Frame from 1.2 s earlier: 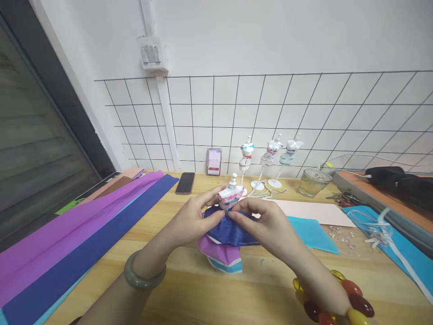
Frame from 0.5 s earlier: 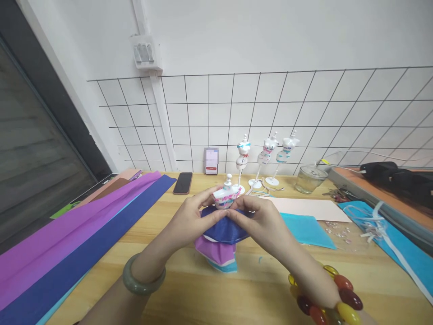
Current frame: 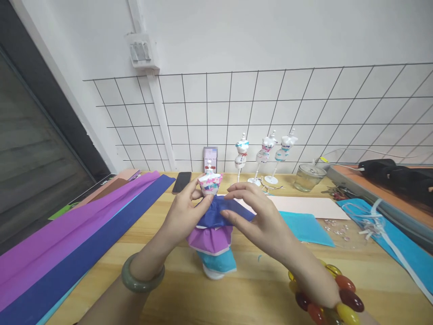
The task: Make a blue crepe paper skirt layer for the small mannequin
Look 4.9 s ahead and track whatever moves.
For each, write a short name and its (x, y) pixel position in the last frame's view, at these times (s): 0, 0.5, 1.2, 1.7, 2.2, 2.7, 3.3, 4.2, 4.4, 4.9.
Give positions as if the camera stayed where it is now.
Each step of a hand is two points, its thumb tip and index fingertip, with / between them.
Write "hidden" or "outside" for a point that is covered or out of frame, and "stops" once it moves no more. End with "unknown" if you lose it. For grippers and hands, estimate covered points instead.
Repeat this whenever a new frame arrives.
small mannequin with tiered crepe paper skirt: (212, 223) (208, 230) (196, 236) (199, 235) (214, 232) (219, 225) stops
left hand: (215, 194)/(213, 180) (212, 196)/(211, 188) (201, 198)/(205, 191) (201, 192)/(202, 189) (216, 199)/(218, 184) (220, 206)/(222, 183) (222, 210)/(225, 183) (221, 211)/(227, 187) (221, 211)/(228, 190) (221, 212)/(227, 184)
right hand: (226, 213)/(224, 202) (215, 227)/(209, 229) (215, 234)/(207, 234) (218, 235)/(207, 234) (229, 200)/(226, 200) (225, 210)/(235, 218) (227, 210)/(236, 219) (225, 216)/(216, 217) (225, 216)/(218, 218) (227, 211)/(222, 215)

